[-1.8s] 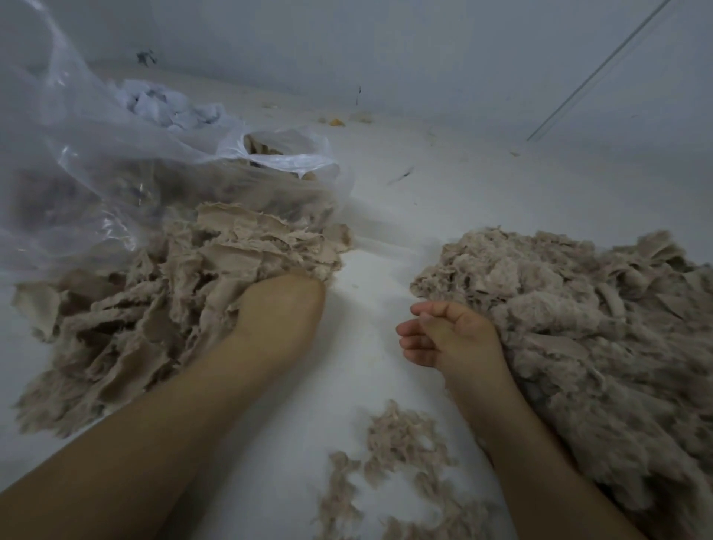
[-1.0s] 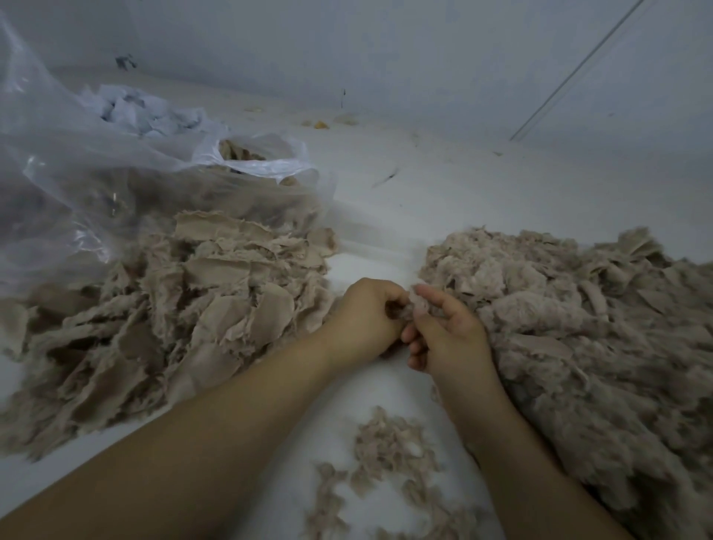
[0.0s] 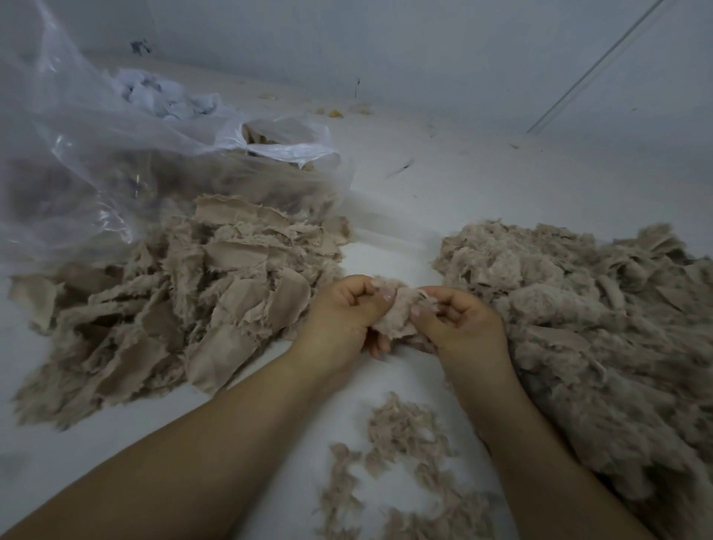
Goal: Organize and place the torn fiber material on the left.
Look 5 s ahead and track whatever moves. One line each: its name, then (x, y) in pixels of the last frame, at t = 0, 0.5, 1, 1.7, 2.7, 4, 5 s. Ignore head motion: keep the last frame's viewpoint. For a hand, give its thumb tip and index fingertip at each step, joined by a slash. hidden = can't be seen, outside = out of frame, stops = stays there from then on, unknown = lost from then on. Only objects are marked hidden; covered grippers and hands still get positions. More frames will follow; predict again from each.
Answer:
beige fiber clump: (401, 311) (391, 307) (347, 314) (401, 322) (377, 303) (374, 293) (380, 313)
left hand: (392, 289)/(390, 303) (381, 294)/(372, 292) (352, 283)/(351, 294) (388, 281)/(387, 304) (373, 322)/(363, 333) (360, 314)/(364, 313) (360, 297)/(365, 303)
right hand: (412, 306)/(418, 294) (443, 298)/(434, 295) (438, 293)/(436, 298) (418, 301)/(416, 321) (439, 292)/(433, 319) (413, 310)/(410, 296) (386, 333)/(383, 310)

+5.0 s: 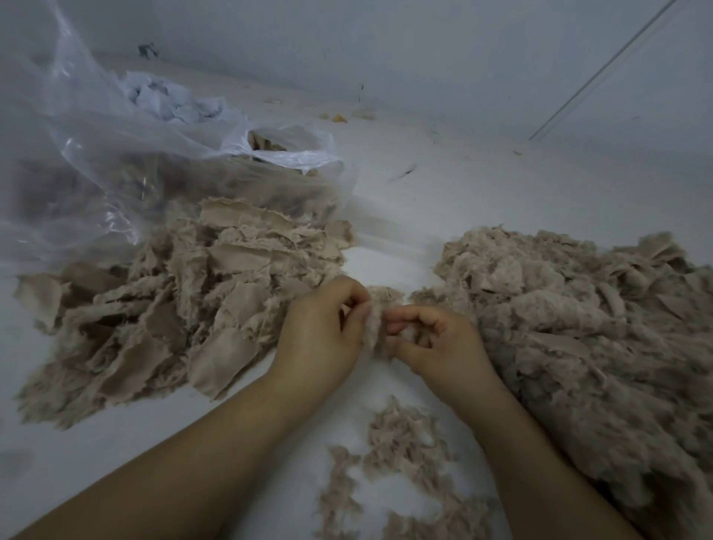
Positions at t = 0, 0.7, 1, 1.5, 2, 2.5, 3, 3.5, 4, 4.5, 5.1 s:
beige fiber clump: (381, 317) (371, 301) (384, 322) (356, 311) hidden hidden hidden hidden hidden hidden hidden
left hand: (362, 301)/(367, 307) (318, 312)/(324, 314) (380, 325)/(382, 308) (343, 288)/(345, 302) (339, 311)/(332, 301) (380, 301)/(377, 317) (357, 285)/(360, 305) (367, 296)/(371, 313) (385, 337)/(391, 344) (383, 307)/(380, 324) (329, 302)/(332, 286)
right hand: (387, 337)/(384, 314) (384, 341)/(380, 312) (391, 331)/(390, 326) (414, 316)/(416, 314) (397, 325)/(400, 313) (402, 338)/(390, 320) (423, 319)/(409, 326) (411, 339)/(390, 304) (413, 306)/(410, 340) (421, 296)/(416, 337) (445, 296)/(423, 324)

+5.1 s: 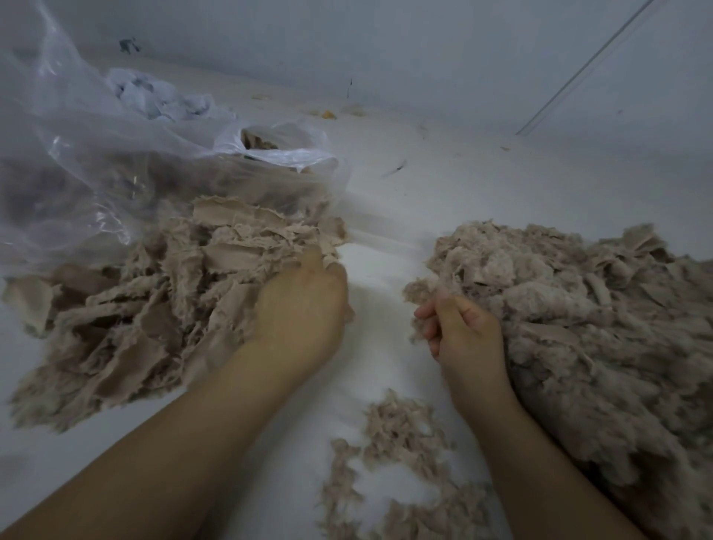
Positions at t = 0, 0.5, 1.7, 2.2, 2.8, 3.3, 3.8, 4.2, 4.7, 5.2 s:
small beige fiber scrap: hidden (437, 318) (418, 351) (403, 332) (393, 333) (375, 324) hidden hidden hidden hidden
left hand: (326, 299)/(328, 283) (422, 324)/(425, 333) (383, 350)/(411, 333) (374, 309)/(374, 308) (373, 309)/(368, 328) (358, 297)/(352, 313) (319, 334)/(317, 322) (352, 335)/(344, 316) (385, 324)/(392, 334) (393, 328)/(381, 334)
right hand: (440, 290)/(419, 318) (465, 293)/(441, 289) (420, 303)/(412, 321) (415, 318)/(402, 313) (387, 358)/(387, 346) (386, 357)/(387, 366) (421, 339)/(419, 345) (421, 333)/(419, 352) (392, 345)/(400, 358) (419, 320)/(423, 358)

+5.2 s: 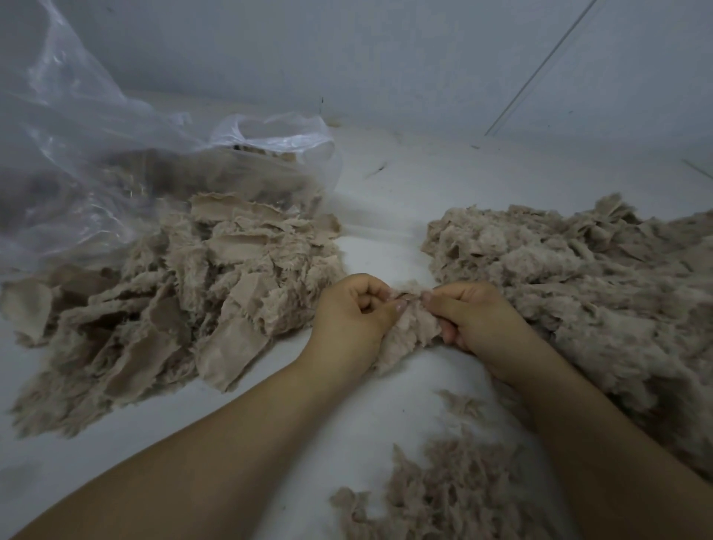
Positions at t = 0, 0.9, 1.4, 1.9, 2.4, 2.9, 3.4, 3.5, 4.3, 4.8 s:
ragged beige fiber piece: (409, 327) (412, 303) (411, 308) (426, 320) (422, 300) (407, 295) (416, 300) (413, 299) hidden hidden
fluffy beige fiber clump: hidden hidden hidden hidden hidden hidden hidden hidden (407, 316) (412, 332)
left hand: (401, 300)/(391, 305) (382, 298)/(390, 296) (408, 297)/(391, 308) (400, 323)/(434, 312) (412, 305)/(413, 320) (386, 284)/(392, 317) (405, 287)/(399, 315) (412, 301)/(406, 284) (388, 316)/(412, 317) (391, 324)/(412, 312)
right hand: (423, 292)/(432, 327) (423, 286)/(447, 315) (421, 283)/(446, 329) (424, 281)/(427, 333) (437, 285)/(417, 323) (414, 289)/(418, 328) (418, 301)/(425, 328) (416, 304)/(429, 330) (415, 305)/(406, 294) (414, 307)/(410, 317)

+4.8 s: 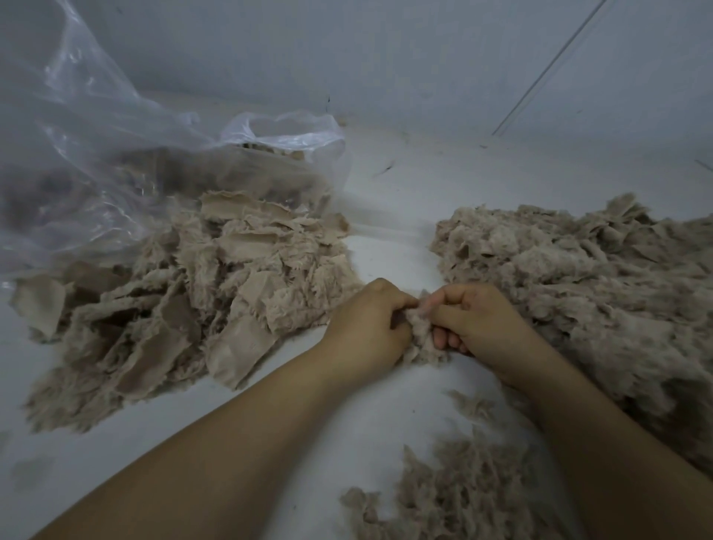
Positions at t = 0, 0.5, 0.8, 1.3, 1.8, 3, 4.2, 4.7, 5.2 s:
fluffy beige fiber clump: (421, 332) (413, 330) (417, 325) (420, 330) (416, 300) (418, 303) (434, 296) (430, 312) (394, 293)
left hand: (400, 324)/(421, 312) (397, 320)/(410, 310) (396, 312)/(410, 290) (413, 311)/(429, 299) (422, 291)/(421, 285) (427, 302)/(428, 306) (405, 319)/(401, 322) (414, 302)/(423, 308) (371, 264)/(377, 280)
right hand: (424, 307)/(420, 317) (411, 327)/(415, 313) (410, 312)/(419, 325) (415, 288)/(423, 327) (407, 319)/(422, 325) (410, 320)/(411, 316) (457, 262)/(455, 272) (424, 295)/(432, 288) (457, 280)/(451, 271)

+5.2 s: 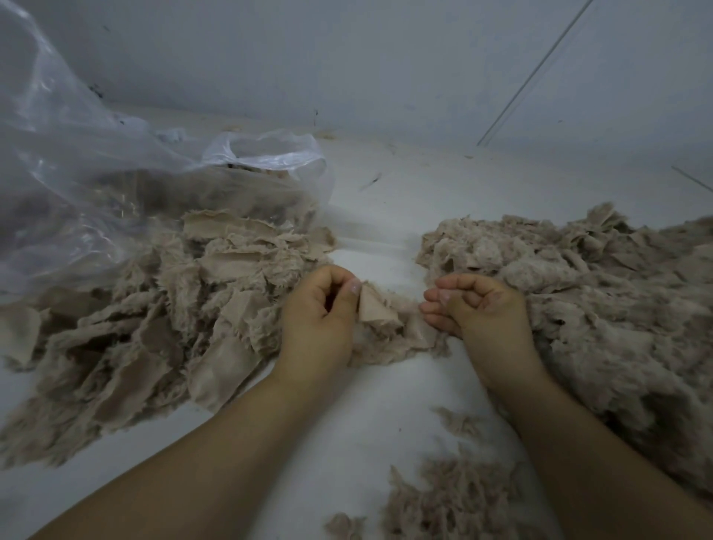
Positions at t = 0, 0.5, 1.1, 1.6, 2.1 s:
fluffy beige fiber clump: (378, 310) (400, 312) hidden hidden hidden
left hand: (355, 281)/(361, 297) (381, 299)/(390, 307) (293, 304)/(300, 299) (382, 324)/(389, 328) (392, 306)/(395, 281)
right hand: (442, 294)/(435, 285) (407, 307)/(411, 274) (406, 313)/(404, 295) (406, 333)/(402, 320) (409, 299)/(417, 271)

